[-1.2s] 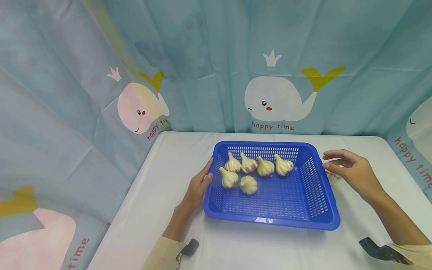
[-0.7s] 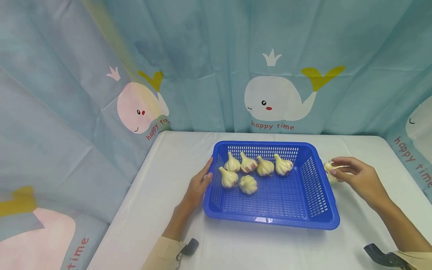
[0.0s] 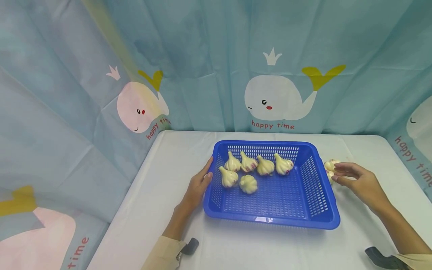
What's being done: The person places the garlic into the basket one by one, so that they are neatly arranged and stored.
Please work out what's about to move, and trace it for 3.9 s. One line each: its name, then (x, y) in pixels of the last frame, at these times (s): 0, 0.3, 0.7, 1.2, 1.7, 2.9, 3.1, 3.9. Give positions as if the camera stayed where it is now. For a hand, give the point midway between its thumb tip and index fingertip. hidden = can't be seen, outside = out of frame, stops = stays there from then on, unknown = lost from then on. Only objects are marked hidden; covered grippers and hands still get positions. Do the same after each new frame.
white garlic bulb: (331, 178) (331, 178) (331, 178) (331, 176) (333, 176) (342, 166) (343, 165) (344, 162)
right hand: (332, 172) (330, 173) (326, 173) (325, 173) (328, 174) (342, 165) (343, 162) (343, 161)

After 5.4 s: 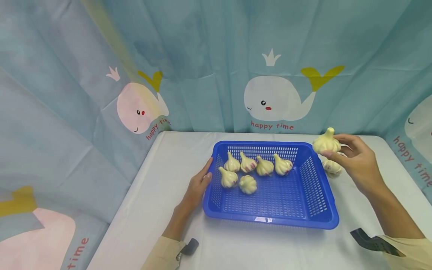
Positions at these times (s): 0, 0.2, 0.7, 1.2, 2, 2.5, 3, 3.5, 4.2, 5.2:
white garlic bulb: (327, 144) (323, 141) (312, 137) (308, 132) (291, 132) (282, 136) (275, 142) (271, 147) (268, 161) (266, 175)
right hand: (326, 146) (323, 143) (315, 138) (310, 133) (293, 133) (283, 137) (275, 143) (271, 148) (269, 161) (266, 175)

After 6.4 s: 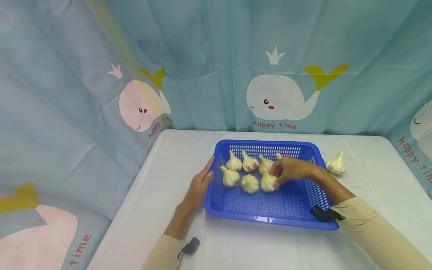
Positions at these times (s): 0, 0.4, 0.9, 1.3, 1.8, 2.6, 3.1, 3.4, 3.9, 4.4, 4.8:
right hand: (269, 183) (268, 183) (270, 183) (269, 181) (274, 168) (295, 155) (315, 150) (325, 149) (332, 151) (337, 154) (340, 156)

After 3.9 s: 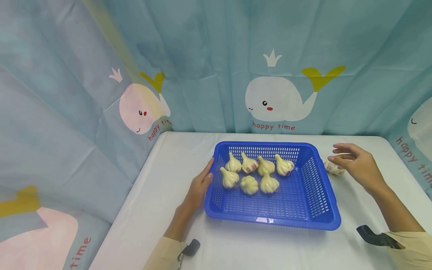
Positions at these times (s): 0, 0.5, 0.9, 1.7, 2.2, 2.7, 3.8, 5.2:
white garlic bulb: (335, 167) (335, 167) (335, 167) (335, 167) (333, 165) (332, 163) (329, 145) (313, 130)
right hand: (330, 152) (335, 154) (338, 156) (338, 163) (335, 166) (334, 163) (332, 144) (317, 128)

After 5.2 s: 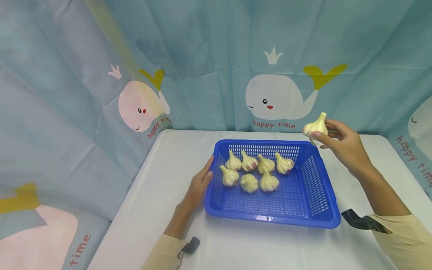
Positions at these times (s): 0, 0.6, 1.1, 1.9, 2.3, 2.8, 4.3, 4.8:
white garlic bulb: (317, 128) (308, 128) (300, 132) (288, 144) (286, 150) (285, 158) (286, 173) (286, 176)
right hand: (318, 127) (309, 126) (301, 130) (286, 144) (283, 151) (283, 158) (285, 172) (287, 174)

